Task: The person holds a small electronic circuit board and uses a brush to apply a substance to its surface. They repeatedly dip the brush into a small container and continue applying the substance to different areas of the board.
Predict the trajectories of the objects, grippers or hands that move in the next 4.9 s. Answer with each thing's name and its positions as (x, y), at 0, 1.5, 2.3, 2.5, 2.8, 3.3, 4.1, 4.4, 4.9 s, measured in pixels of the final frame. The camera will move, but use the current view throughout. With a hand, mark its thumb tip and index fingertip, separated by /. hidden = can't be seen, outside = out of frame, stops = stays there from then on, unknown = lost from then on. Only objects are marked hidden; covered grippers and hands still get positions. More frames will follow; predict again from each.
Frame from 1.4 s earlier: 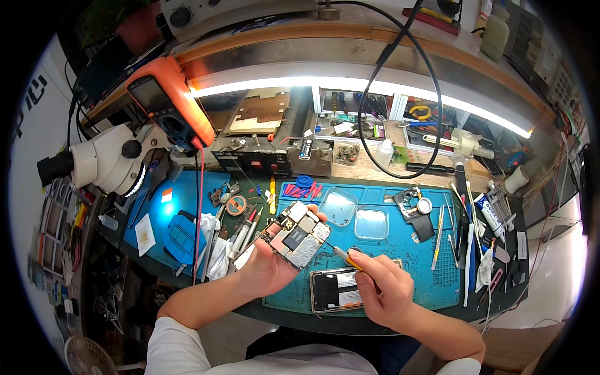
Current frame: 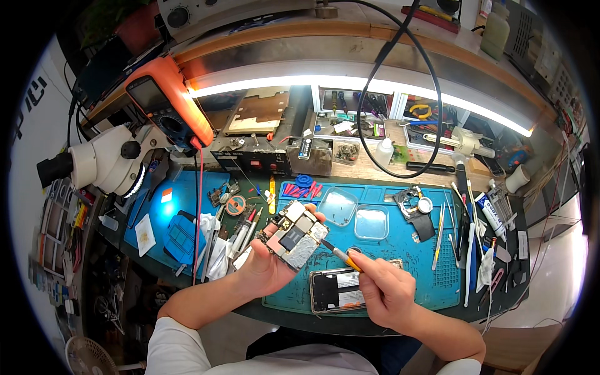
yellow-handled brush: (349, 261) (354, 269) (363, 257) (355, 263) (350, 268) (342, 275) (338, 287) (348, 267) (339, 281)
right hand: (362, 274)/(352, 252) (367, 272)/(356, 270) (370, 268)/(367, 253) (365, 273)/(360, 255) (355, 282)/(351, 259) (347, 288)/(344, 263) (344, 297)/(338, 272) (351, 285)/(351, 260) (342, 295)/(339, 269)

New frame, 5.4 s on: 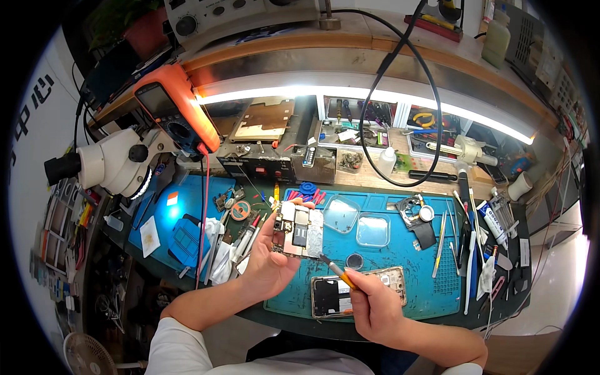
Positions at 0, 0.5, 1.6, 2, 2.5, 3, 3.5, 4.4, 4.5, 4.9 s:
small phone circuit board: (299, 231) (299, 230) (293, 226) (308, 230) (309, 226) (310, 246) (356, 258) (431, 255) (437, 262) (411, 316)
yellow-handled brush: (345, 278) (343, 278) (396, 230) (447, 195) (434, 215) stops
left hand: (272, 258)/(296, 201) (277, 261)/(294, 199) (255, 236)/(299, 200) (272, 225)/(318, 212) (274, 211)/(321, 211) (270, 248)/(327, 212) (358, 283)/(346, 224) (365, 298)/(363, 263) (347, 301)/(345, 268) (339, 308)/(340, 270)
right hand: (351, 293)/(350, 269) (350, 293)/(348, 268) (399, 250)/(399, 230) (453, 204)/(455, 204) (451, 201)/(456, 198) (448, 242)/(450, 246) (409, 288)/(415, 279) (448, 279)/(453, 278) (456, 280)/(460, 281) (430, 328)/(425, 331)

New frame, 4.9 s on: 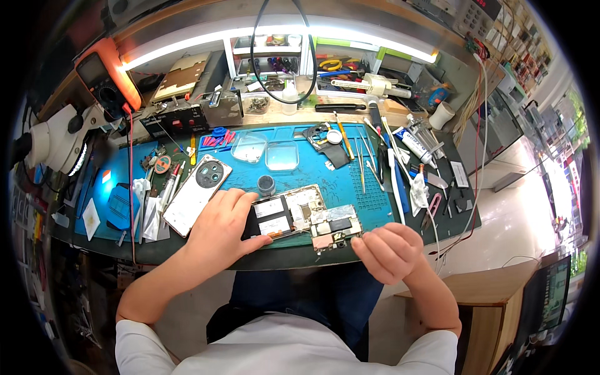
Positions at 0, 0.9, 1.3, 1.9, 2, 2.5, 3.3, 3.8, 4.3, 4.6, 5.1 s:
small phone circuit board: (336, 228) (338, 149) (290, 142) (336, 116) (348, 133) (336, 178) (302, 150) (282, 157) stops
open phone chassis with battery: (283, 215) (288, 175) (280, 178) (276, 182) (263, 176) (269, 237) (271, 240) (269, 241) (270, 239) (272, 230) (268, 229)
left hand: (264, 240)/(255, 197) (272, 197)/(278, 176) (272, 197)/(279, 173) (260, 183)/(267, 169) (245, 174)/(252, 161) (266, 228)/(275, 214) (270, 232)/(276, 217) (270, 232)/(277, 218) (265, 232)/(270, 214) (265, 228)/(267, 209) (230, 234)/(235, 218)
right hand: (362, 240)/(356, 241) (373, 148)/(374, 142) (322, 133)/(319, 128) (369, 124)/(370, 123) (379, 138)/(379, 134) (365, 194)/(361, 188) (325, 167)/(322, 162) (305, 173)/(305, 167) (322, 176)/(314, 164) (413, 150)/(413, 145) (432, 162)/(435, 163)

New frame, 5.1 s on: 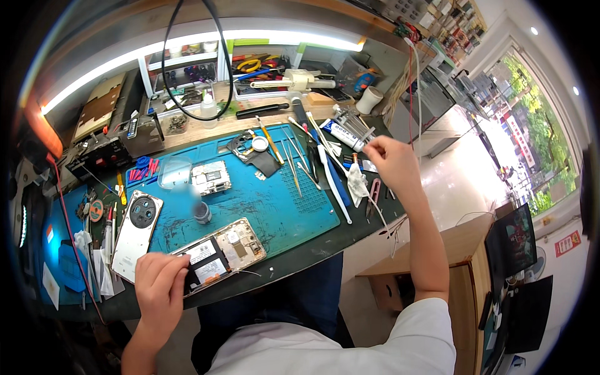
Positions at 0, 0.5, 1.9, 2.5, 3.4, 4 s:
black-handled precision knife: hidden hidden (268, 300) (271, 267) (265, 272) (264, 271)
left hand: (181, 272)/(180, 255) (182, 281)/(179, 263) (227, 299)/(218, 284) (217, 340)/(222, 326) (212, 300)/(186, 251) (210, 298)/(186, 250)
right hand: (368, 151)/(370, 150) (387, 172)/(392, 162) (270, 297)/(250, 297) (266, 265)/(250, 253) (260, 268)/(245, 253) (260, 268)/(245, 252)

